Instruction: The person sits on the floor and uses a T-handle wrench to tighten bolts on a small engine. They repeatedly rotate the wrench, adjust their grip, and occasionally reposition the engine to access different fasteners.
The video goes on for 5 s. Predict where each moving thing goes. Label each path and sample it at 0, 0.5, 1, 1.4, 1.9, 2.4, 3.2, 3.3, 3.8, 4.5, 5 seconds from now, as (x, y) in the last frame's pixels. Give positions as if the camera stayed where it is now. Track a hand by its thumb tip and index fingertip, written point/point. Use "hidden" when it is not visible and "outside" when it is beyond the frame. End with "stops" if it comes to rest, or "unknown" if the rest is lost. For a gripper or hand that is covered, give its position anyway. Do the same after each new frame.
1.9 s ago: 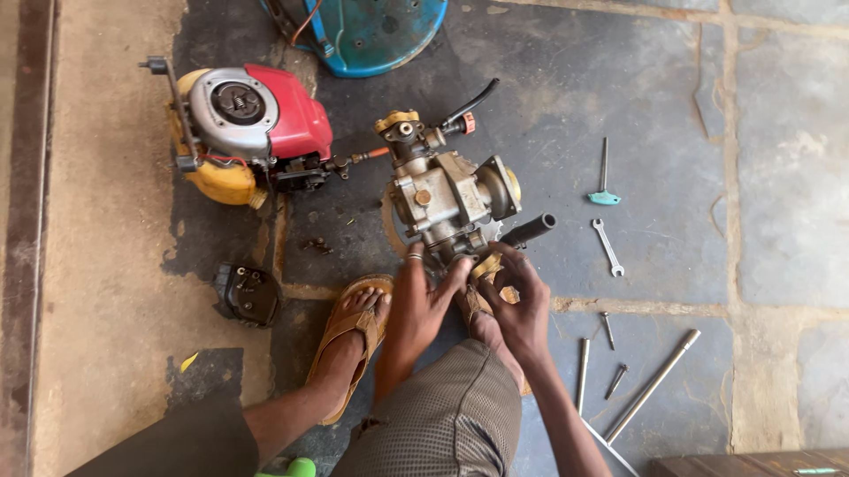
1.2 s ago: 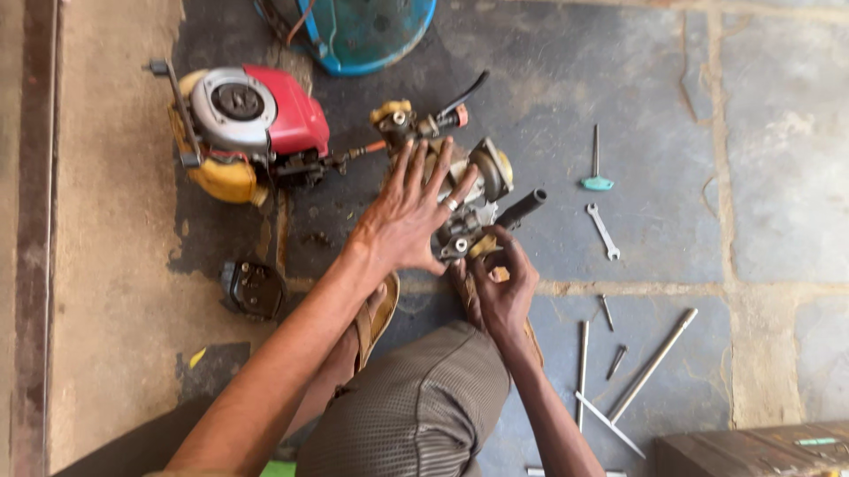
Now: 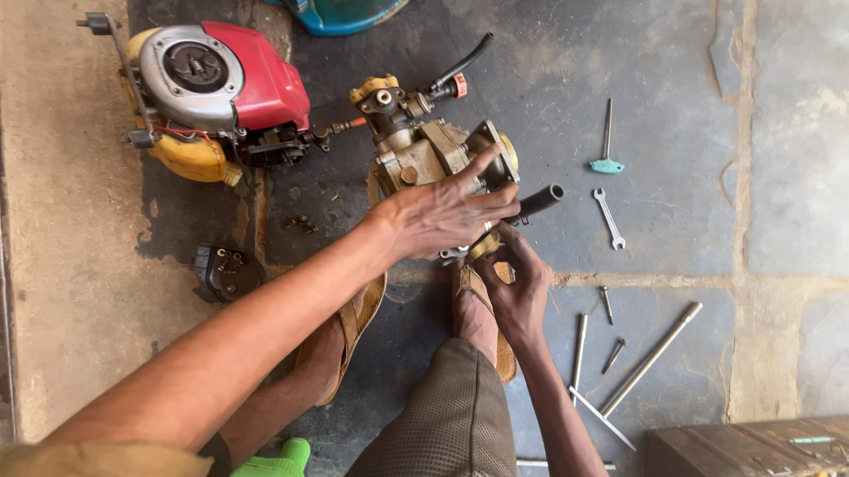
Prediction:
brass fitting with black hose: (512, 223) (507, 253) (507, 238) (501, 246) (502, 236) (506, 242) (498, 237) (495, 238) (491, 238) (488, 247) (487, 250)
left hand: (455, 211)/(466, 202) (465, 216)/(458, 212) (452, 211)/(460, 209) (449, 217)/(464, 211) (450, 203)/(475, 204) (393, 214)/(388, 204) (430, 221)/(439, 227) (430, 221)/(438, 226) (431, 219)/(437, 224) (452, 205)/(436, 206) (439, 224)/(436, 226)
right hand: (479, 260)/(497, 226) (483, 268)/(498, 238) (464, 271)/(508, 234) (461, 268)/(498, 243) (462, 269)/(498, 237) (561, 237)/(523, 215) (507, 211)/(487, 217) (507, 211)/(484, 216) (499, 203)/(476, 210) (553, 390)/(546, 382) (615, 370)/(631, 357)

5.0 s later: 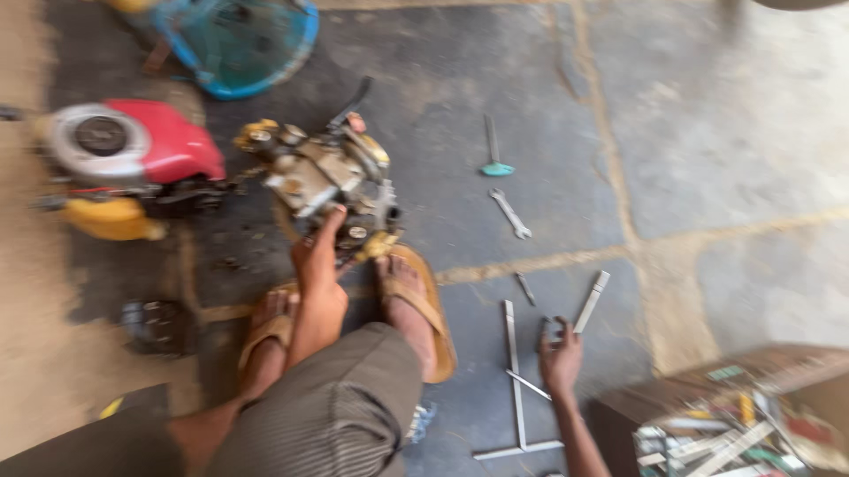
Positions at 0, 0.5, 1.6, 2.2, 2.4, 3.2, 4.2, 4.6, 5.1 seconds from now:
long dark bolt: (547, 331) (465, 313) (392, 263) (377, 266) (378, 264) (365, 258) (357, 263) (353, 265) hidden
left hand: (336, 215)/(339, 220) (331, 229)/(336, 234) (353, 248)/(360, 248) (351, 249)/(360, 247) (351, 248)/(359, 245) (350, 248)/(359, 244) (348, 243)/(360, 246) (344, 245)/(348, 241) (353, 247)/(362, 252)
right hand: (545, 336)/(556, 322) (488, 324)/(492, 313) (411, 274)/(417, 268) (391, 284)/(398, 280) (393, 282)/(401, 276) (369, 262)/(372, 270) (372, 261)/(373, 268) (356, 277)/(370, 268) (365, 262)/(348, 278)

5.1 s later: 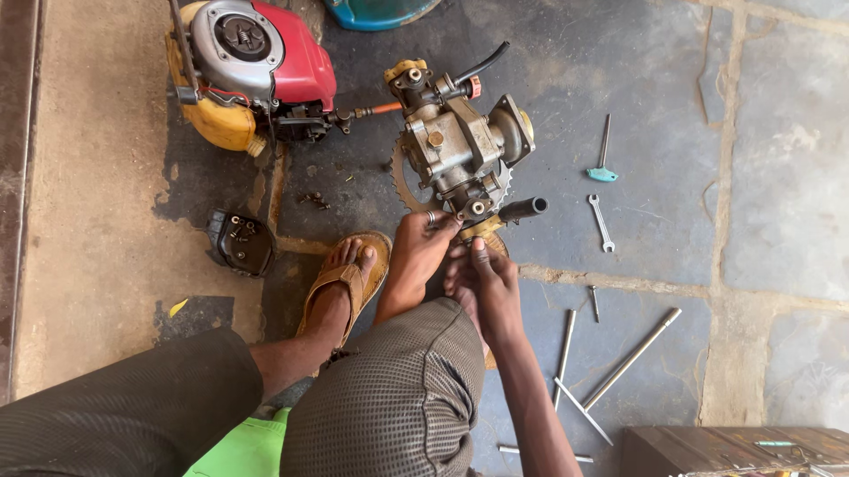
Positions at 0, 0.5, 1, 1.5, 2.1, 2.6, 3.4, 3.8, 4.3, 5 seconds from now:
slim steel bolt: (594, 303) (594, 303) (594, 303) (594, 303) (594, 303) (594, 303) (594, 303) (592, 297) (590, 289) (514, 233)
left hand: (459, 221)/(464, 228) (454, 222)/(457, 223) (454, 223)/(456, 223) (455, 222)/(458, 224) (454, 218)/(454, 222) (456, 220)/(455, 222) (450, 217)/(449, 218) (447, 221)/(447, 218) (474, 225)/(448, 206) (475, 222)/(451, 206)
right hand: (476, 242)/(452, 253) (471, 243)/(455, 253) (474, 240)/(452, 248) (471, 240)/(454, 249) (460, 247)/(472, 245) (478, 242)/(461, 249) (474, 234)/(462, 234) (566, 285)/(573, 272) (575, 288)/(580, 271) (517, 253)/(514, 247)

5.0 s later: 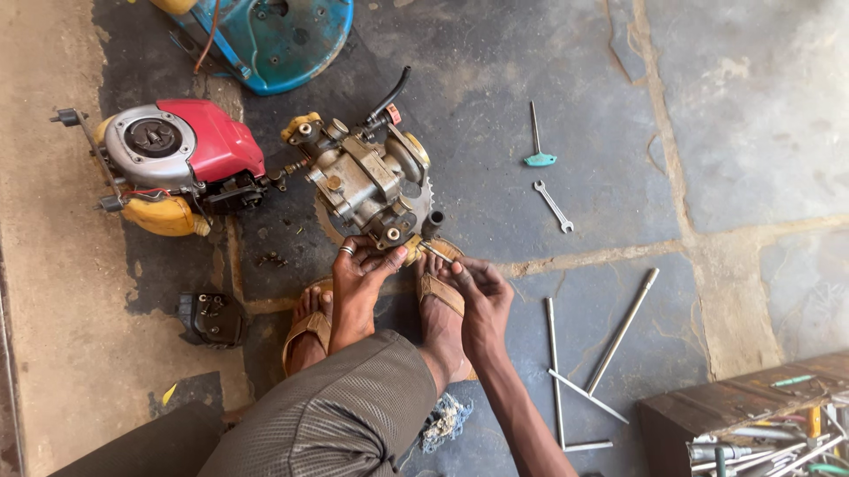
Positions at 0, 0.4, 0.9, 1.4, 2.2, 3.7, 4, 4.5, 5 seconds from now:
slim steel bolt: (438, 253) (431, 253) (423, 258) (414, 248) (448, 237) (442, 230) (434, 230) (425, 232) (422, 236)
right hand: (458, 268)/(456, 262) (454, 264)/(451, 259) (438, 273)/(437, 268) (420, 253)/(431, 246) (422, 249)/(427, 244) (433, 237)/(426, 252) (430, 237)/(424, 251) (428, 241)/(424, 252) (427, 247)/(423, 252)

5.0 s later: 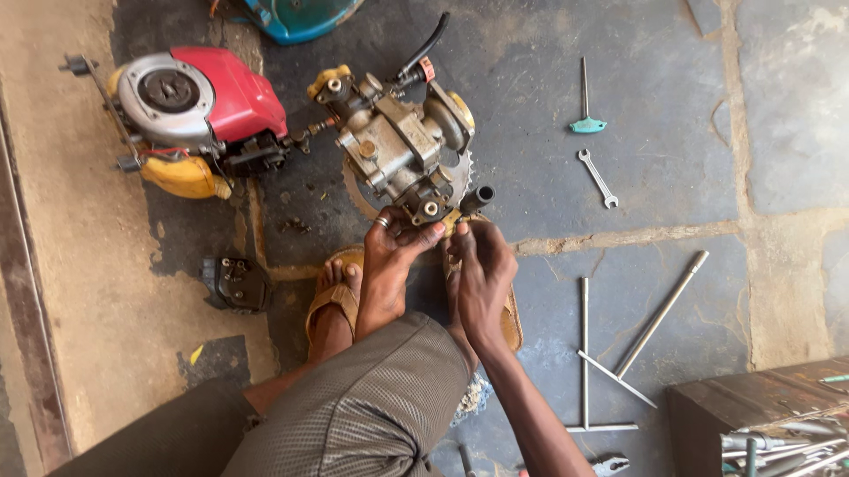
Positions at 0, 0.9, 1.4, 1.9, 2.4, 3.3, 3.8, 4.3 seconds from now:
T-handle socket wrench: (662, 314) (662, 314) (662, 314) (662, 314) (663, 305) (553, 317) (532, 307) (530, 305)
left hand: (438, 228)/(422, 212) (440, 229)/(423, 214) (443, 232)/(426, 211) (418, 231)/(409, 234) outside/(381, 396) (559, 348)/(568, 343) (535, 332)/(541, 329) (525, 326)/(529, 325)
right hand: (464, 228)/(459, 233) (463, 231)/(464, 233) (466, 229)/(460, 233) (547, 317)/(548, 318) (623, 360)/(634, 362) (594, 391)/(589, 376) (581, 378)/(582, 356) (578, 385)/(586, 365)

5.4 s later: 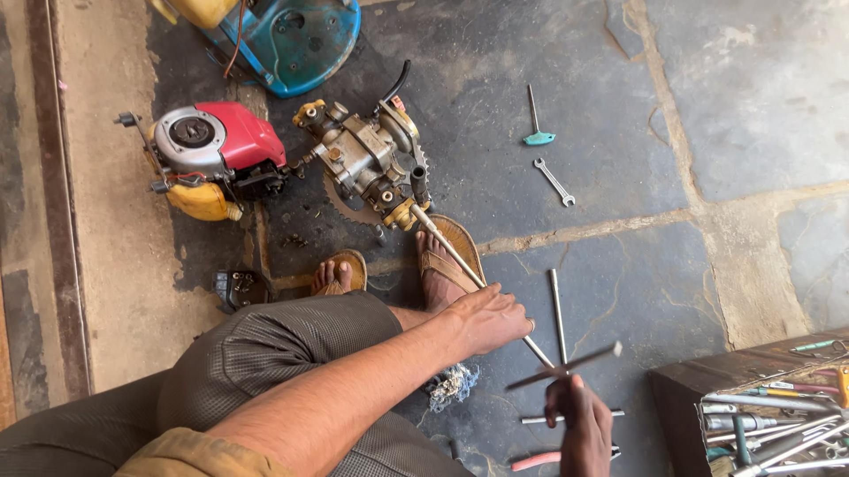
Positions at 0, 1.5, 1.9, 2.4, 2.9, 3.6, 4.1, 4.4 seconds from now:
left hand: (493, 325)/(512, 327) (498, 325)/(518, 320) (493, 321)/(511, 320) (492, 324)/(503, 322) (488, 318)/(510, 310) (479, 323)/(490, 320) (489, 316)/(499, 312) (490, 325)/(494, 319)
right hand: (578, 382)/(553, 375) (558, 412)/(565, 363) (526, 408)/(521, 376) (551, 389)/(557, 340) (546, 421)/(547, 400) (527, 380)/(517, 378) (523, 446)/(533, 401) (606, 379)/(600, 327)

